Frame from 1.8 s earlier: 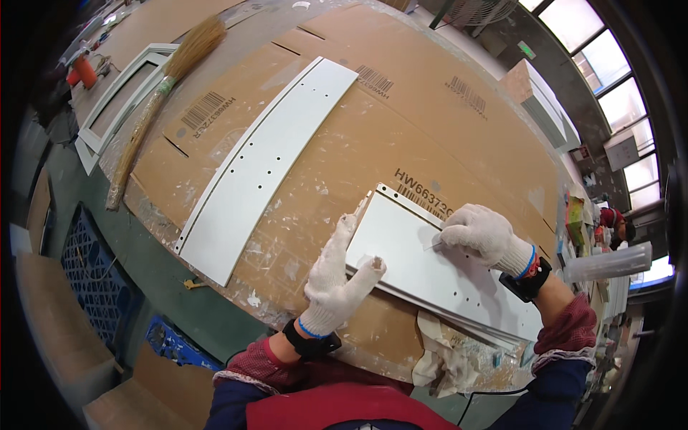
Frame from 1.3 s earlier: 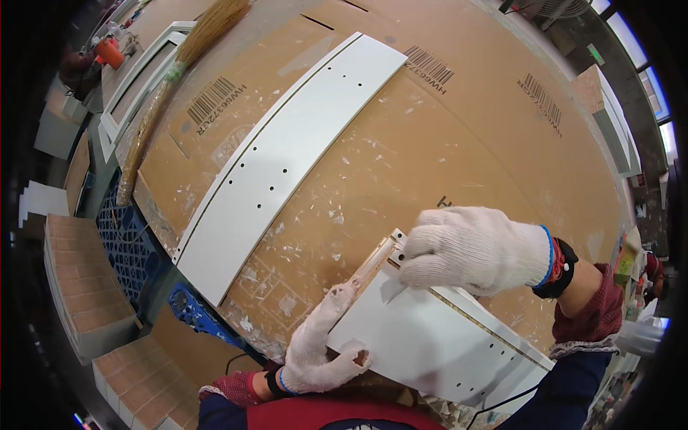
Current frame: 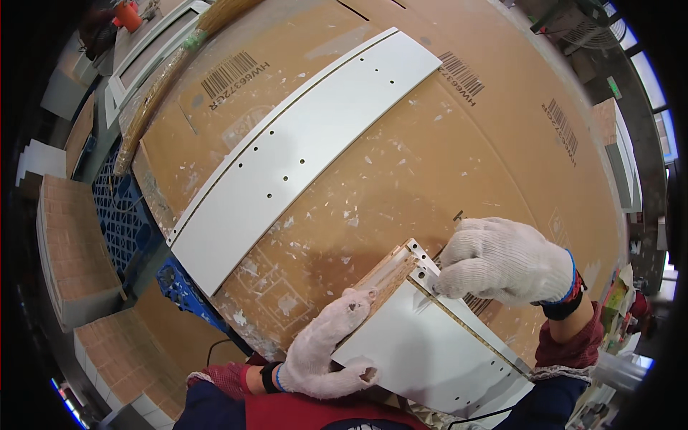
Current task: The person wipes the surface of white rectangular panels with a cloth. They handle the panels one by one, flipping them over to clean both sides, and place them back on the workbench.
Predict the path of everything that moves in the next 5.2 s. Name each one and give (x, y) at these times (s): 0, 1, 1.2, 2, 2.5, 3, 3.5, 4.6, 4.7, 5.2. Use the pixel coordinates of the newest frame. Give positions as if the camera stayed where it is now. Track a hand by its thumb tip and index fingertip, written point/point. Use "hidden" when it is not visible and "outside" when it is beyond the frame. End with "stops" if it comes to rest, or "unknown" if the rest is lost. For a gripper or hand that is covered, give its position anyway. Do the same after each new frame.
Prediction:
white grooved panel with holes: (441, 360) (482, 369) (473, 359) (481, 375) (449, 376) (459, 405) outside (469, 422) (465, 429) outside
small metal blade: (427, 284) (467, 338) hidden hidden hidden (529, 399) outside outside outside outside
left hand: (369, 372)/(363, 304) (358, 327)/(383, 280) (361, 324)/(382, 276) (352, 348)/(360, 302) (298, 371)/(323, 346) (365, 410)/(388, 396) (377, 410)/(423, 402) (384, 412)/(398, 396) (391, 424)/(404, 407) outside/(409, 412)
right hand: (463, 289)/(443, 285) (464, 359)/(469, 350) (523, 368)/(526, 363) (536, 402)/(535, 401) (544, 394)/(548, 393) (521, 409)/(527, 406) outside outside outside outside

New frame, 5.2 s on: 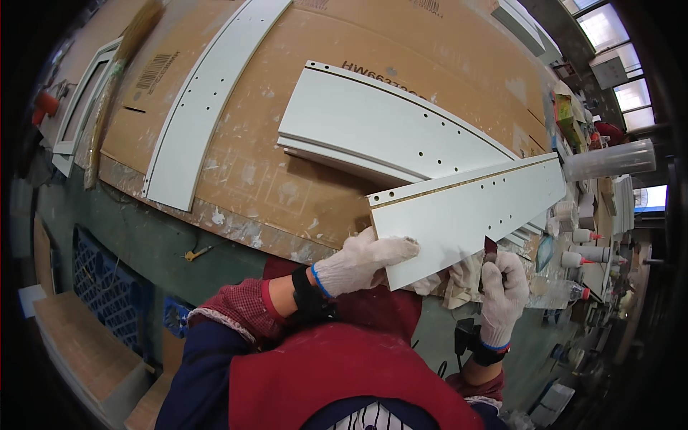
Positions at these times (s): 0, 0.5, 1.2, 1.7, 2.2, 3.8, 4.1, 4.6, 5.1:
white grooved panel with holes: (482, 210) (456, 174) (473, 172) (475, 179) (461, 176) (489, 169) (488, 171) (490, 166) (489, 174)
small metal blade: (490, 247) (487, 256) (471, 250) (454, 242) (472, 246) hidden hidden hidden hidden
small blue scraper: (509, 258) (509, 258) (509, 258) (509, 258) (509, 258) (427, 260) (434, 257) (440, 253) (511, 242)
left hand: (414, 250)/(417, 228) (372, 273)/(395, 253) (432, 290)/(435, 253) (432, 281)/(441, 252) (400, 276)/(408, 266) (473, 277)/(475, 262) (477, 282)/(477, 266) (476, 281)/(479, 270) (465, 314)/(459, 300)
right hand: (486, 269)/(489, 271) (487, 270)/(486, 266) (411, 272)/(391, 255) (459, 259)/(456, 247) (479, 262)/(482, 251) (432, 268)/(435, 245) (445, 266)/(443, 250) (443, 269)/(443, 254) (533, 240)/(519, 227)

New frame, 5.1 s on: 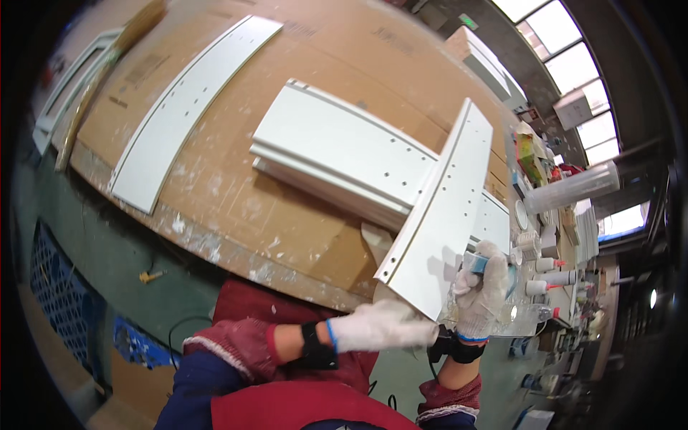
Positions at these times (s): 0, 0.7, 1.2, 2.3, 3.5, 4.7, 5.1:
white grooved panel with holes: (451, 199) (457, 185) (480, 190) (379, 207) (344, 225) (379, 194) (354, 230)
cream wiping cloth: (378, 245) (378, 245) (378, 245) (408, 268) (487, 151) (342, 160) (457, 133)
small blue scraper: (475, 263) (466, 279) (449, 284) (470, 294) stops
left hand: (433, 337)/(424, 326) (414, 290)/(433, 257) (415, 256)/(431, 212) (253, 284)/(265, 283) (190, 298)/(190, 294) (206, 282)/(208, 279) (227, 276)/(230, 250)
right hand: (498, 258)/(483, 248) (489, 280)/(474, 265) (469, 285)/(461, 273) (397, 293)/(401, 275) (480, 168)/(483, 152) (306, 205)/(294, 186) (471, 138)/(470, 130)

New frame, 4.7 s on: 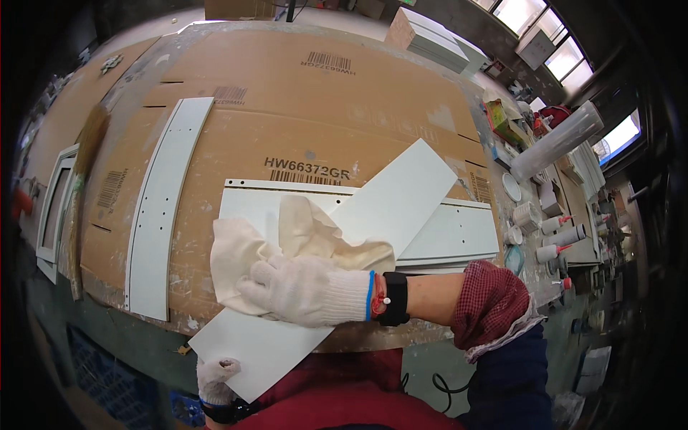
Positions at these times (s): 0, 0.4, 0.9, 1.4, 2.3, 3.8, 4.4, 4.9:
white grooved panel with holes: (355, 231) (324, 293) (269, 329) (242, 359) (337, 266) (135, 203) (150, 207) (156, 205)
cream wiping cloth: (290, 247) (412, 144) (259, 263) (308, 293) (417, 299) (426, 301) stops
left hand: (231, 356)/(232, 352) (241, 356)/(238, 332) (213, 330)/(244, 309) (180, 342)/(236, 301) (236, 356)/(231, 339) (122, 317)/(128, 307) (130, 301)/(142, 295) (139, 300)/(145, 330)
right hand: (276, 292)/(261, 280) (428, 142)/(426, 132) (298, 283)/(271, 260) (356, 302)/(350, 262) (403, 311)/(406, 287) (305, 291)/(294, 286) (359, 310)/(348, 305) (389, 308)/(377, 302)

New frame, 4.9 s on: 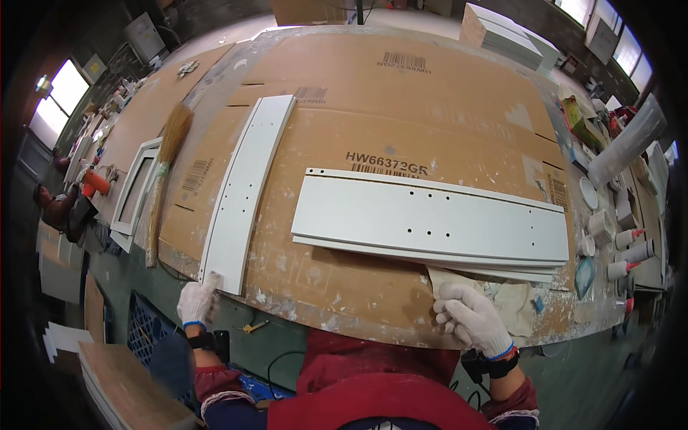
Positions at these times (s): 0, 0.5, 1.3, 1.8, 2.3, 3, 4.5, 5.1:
white grooved panel with holes: (430, 219) (430, 219) (430, 219) (430, 219) (438, 223) (432, 234) (446, 233) (443, 243)
small blue scraper: (537, 304) (537, 304) (537, 304) (537, 304) (537, 304) (537, 304) (581, 233) (571, 201)
left hand: (214, 271)/(214, 298) (259, 281)/(227, 252) (256, 297)/(232, 258) (258, 281)/(239, 250) (304, 227)/(289, 200) (297, 234)/(283, 221) (368, 252)/(371, 209) (420, 268)/(430, 230)
right hand: (452, 304)/(442, 298) (419, 142)/(411, 115) (312, 117)/(305, 92) (464, 113)/(472, 96) (568, 285)/(582, 270) (543, 283)/(565, 257) (580, 231)/(583, 222) (565, 200)/(565, 199)

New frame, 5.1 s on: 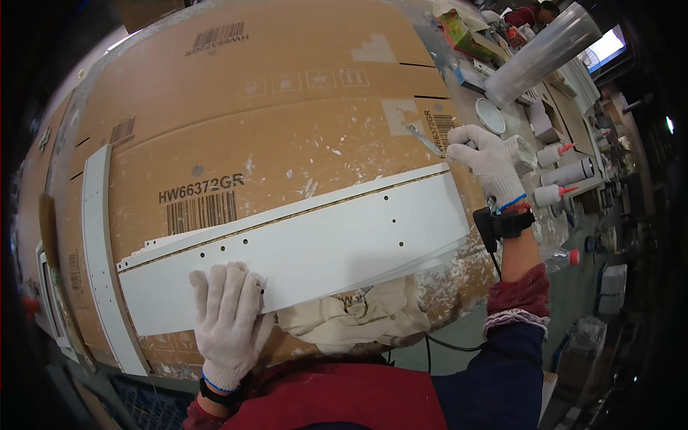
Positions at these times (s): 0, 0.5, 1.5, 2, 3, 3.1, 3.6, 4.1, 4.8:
small blue scraper: (464, 147) (463, 146) (509, 188) (516, 187) (505, 189) (503, 190) (462, 154) (463, 153) (394, 174)
right hand: (454, 152)/(455, 147) (454, 151)/(455, 146) (509, 188)/(516, 177) (515, 187)/(523, 179) (524, 193)/(528, 187) (512, 179)/(514, 171) (458, 155)/(462, 146) (459, 153)/(462, 142) (397, 183)/(396, 163)

